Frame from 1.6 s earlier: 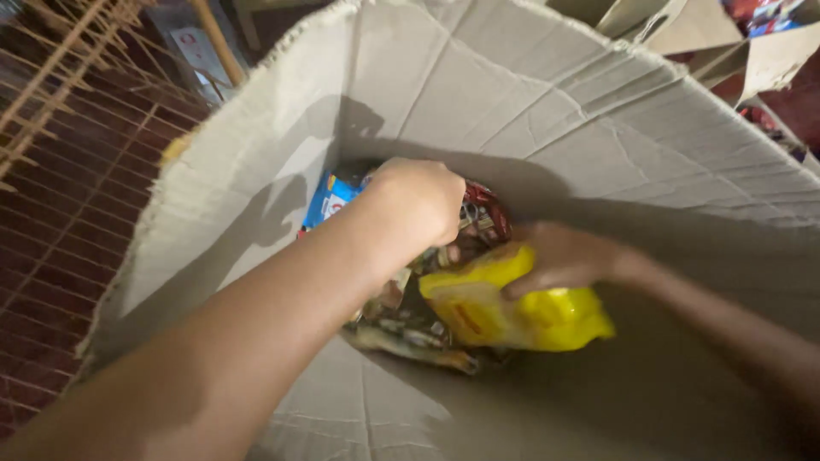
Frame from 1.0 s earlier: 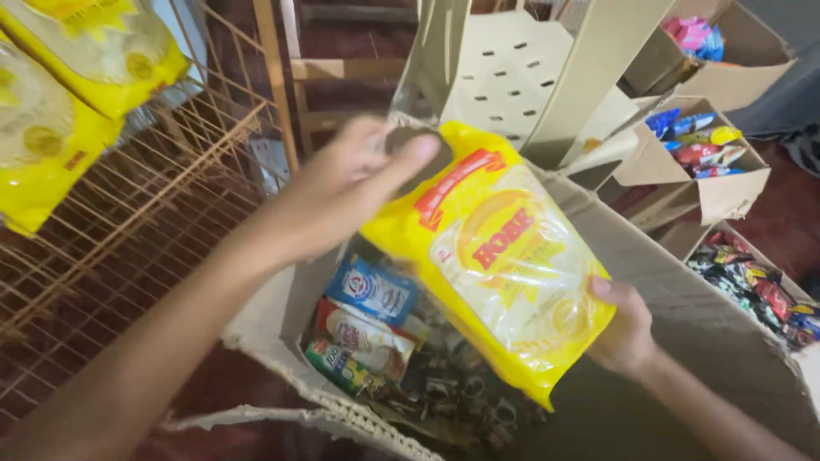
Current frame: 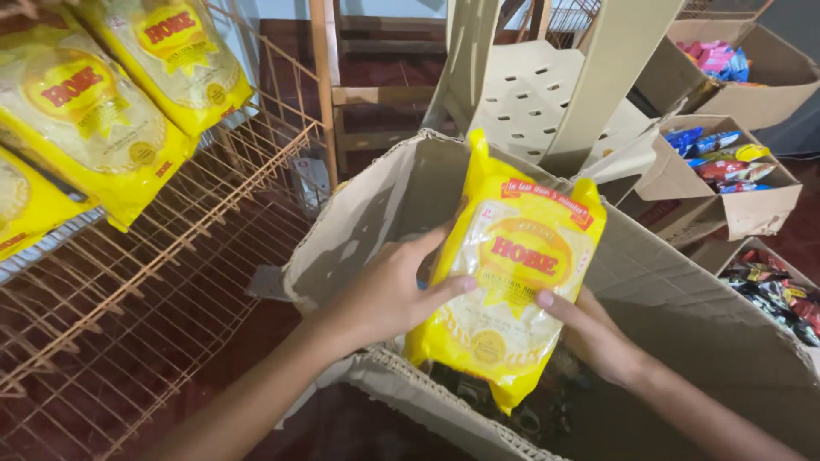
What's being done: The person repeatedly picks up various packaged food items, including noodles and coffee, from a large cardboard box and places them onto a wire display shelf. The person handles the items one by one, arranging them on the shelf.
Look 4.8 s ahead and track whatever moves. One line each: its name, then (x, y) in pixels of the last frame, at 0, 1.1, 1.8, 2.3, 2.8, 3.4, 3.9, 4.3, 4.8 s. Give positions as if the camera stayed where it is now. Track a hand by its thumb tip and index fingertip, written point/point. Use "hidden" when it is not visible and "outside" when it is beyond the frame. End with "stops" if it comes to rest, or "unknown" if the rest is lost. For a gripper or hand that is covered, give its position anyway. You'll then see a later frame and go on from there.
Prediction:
yellow Hobe noodle pack: (506, 279) outside outside outside outside stops
left hand: (473, 283)/(458, 225) outside outside outside outside outside unknown
right hand: (546, 296)/(522, 272) outside outside outside outside (346, 253)/(342, 241) (455, 275)/(451, 262) (491, 320)/(484, 310) (496, 359)/(481, 339)

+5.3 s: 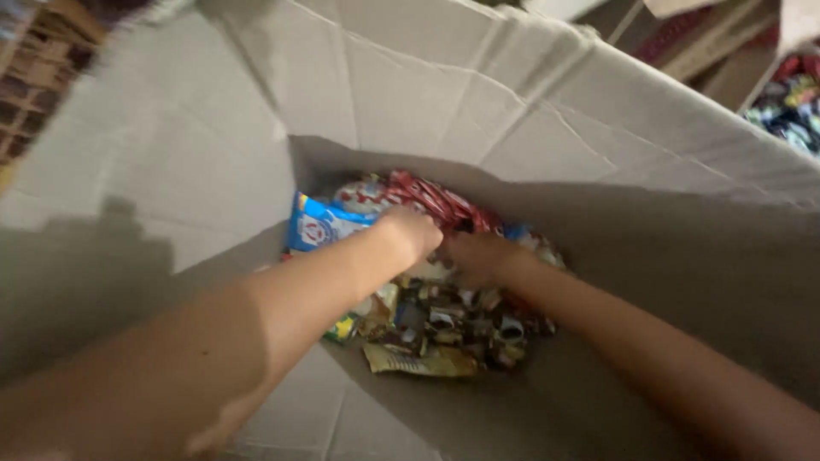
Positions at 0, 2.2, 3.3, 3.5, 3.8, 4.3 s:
red and white Coffee-mate pouch: (378, 307) outside outside outside outside outside
left hand: (415, 253)/(419, 247) outside outside outside outside outside
right hand: (456, 281)/(449, 268) outside outside outside outside outside

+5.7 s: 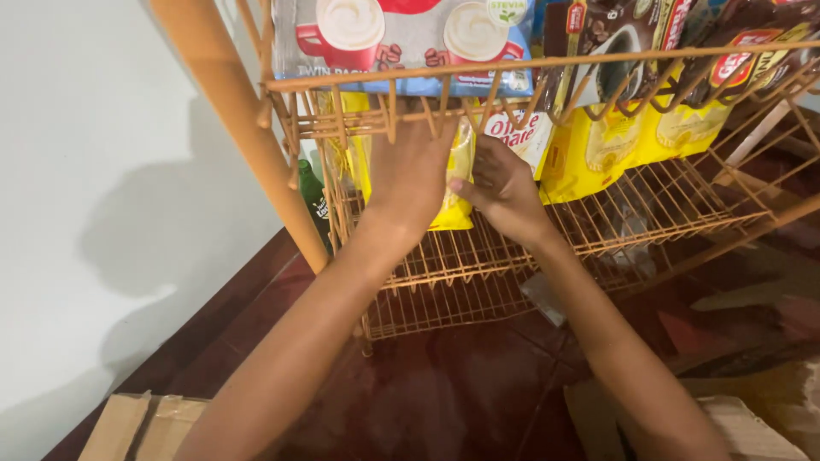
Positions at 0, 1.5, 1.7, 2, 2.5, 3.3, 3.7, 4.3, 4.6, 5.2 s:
left hand: (443, 151)/(450, 115) (615, 180)/(643, 137) (738, 208)/(756, 179) outside outside outside outside outside outside outside
right hand: (452, 187)/(462, 139) (575, 214)/(584, 169) (702, 241)/(696, 221) outside outside outside outside outside outside outside

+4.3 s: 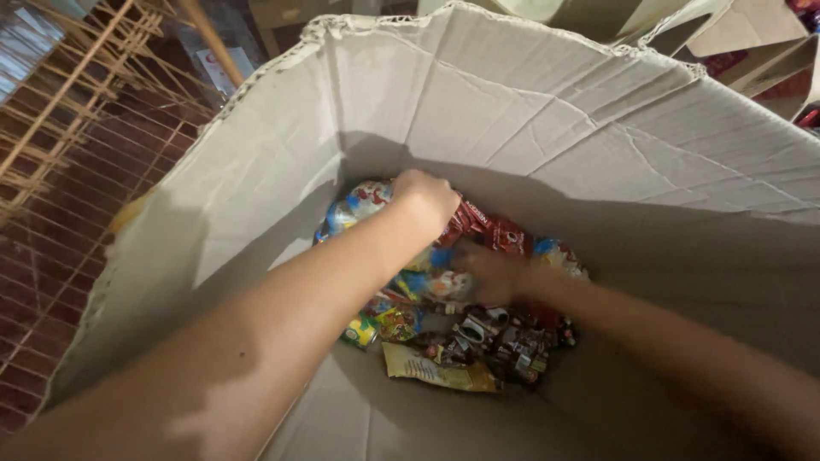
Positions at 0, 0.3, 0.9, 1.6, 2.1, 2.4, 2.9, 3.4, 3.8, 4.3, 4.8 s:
small white bag with red print and blue ends: (438, 282) (446, 260) hidden outside outside outside stops
small white bag with red print and blue ends: hidden hidden hidden hidden hidden hidden hidden (393, 254) (393, 254) (401, 264) (397, 281)
left hand: (429, 218)/(433, 213) (434, 177)/(420, 161) unknown
right hand: (469, 301)/(452, 270) (493, 276)/(460, 219) outside outside outside outside outside (376, 218)/(366, 198) (421, 278)/(403, 243) (425, 287)/(420, 239) (419, 293)/(397, 252)

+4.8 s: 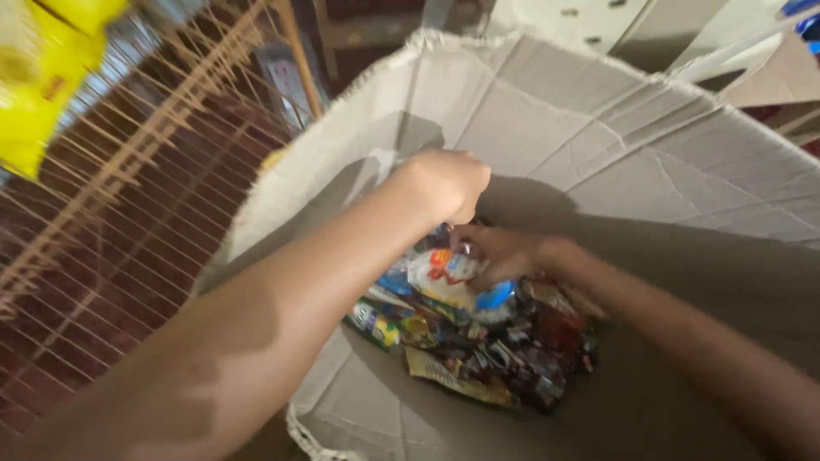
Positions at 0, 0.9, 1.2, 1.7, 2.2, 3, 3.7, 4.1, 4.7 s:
small white bag with red print and blue ends: (455, 279) (428, 151) (255, 66) outside outside outside stops
small white bag with blue twisted top: hidden hidden hidden hidden hidden hidden (426, 233) (426, 233) (463, 234)
left hand: (457, 210)/(457, 201) (389, 166)/(382, 130) (174, 86)/(159, 37) outside outside outside (420, 134)/(398, 94) (455, 211)/(461, 194) (450, 213)/(455, 205)
right hand: (473, 293)/(457, 255) (483, 164)/(443, 100) (323, 46)/(295, 37) outside outside (36, 181)/(24, 136) (441, 121)/(433, 107) (452, 234)/(447, 216) (464, 253)/(449, 234)

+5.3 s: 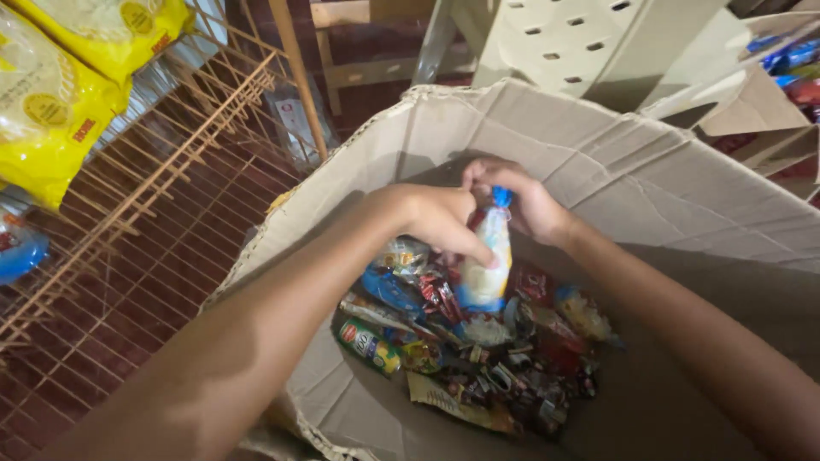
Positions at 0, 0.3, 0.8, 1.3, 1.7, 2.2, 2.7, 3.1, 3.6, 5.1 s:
small white bag with blue twisted top: (484, 256) (462, 225) (279, 156) outside (10, 155) (15, 170) (16, 203) (16, 203) hidden hidden
small white and yellow bag with blue ends: (586, 315) (586, 315) (586, 315) (586, 315) (586, 315) (586, 315) (586, 315) (586, 315) hidden (508, 185)
left hand: (487, 267)/(471, 259) (444, 278)/(464, 205) (218, 211)/(224, 201) outside (52, 230)/(3, 192) (90, 240)/(46, 204) (94, 221)/(26, 160) (348, 250)/(328, 164) (547, 257)/(553, 251) (486, 223)/(452, 226)
right hand: (486, 172)/(468, 188) (506, 206)/(454, 216) (329, 184)/(324, 178) (2, 163)/(45, 148) (58, 175)/(79, 147) (101, 188)/(83, 144) (65, 145)/(62, 127) (392, 206)/(387, 186) (547, 311)/(546, 299) (520, 223)/(515, 156)

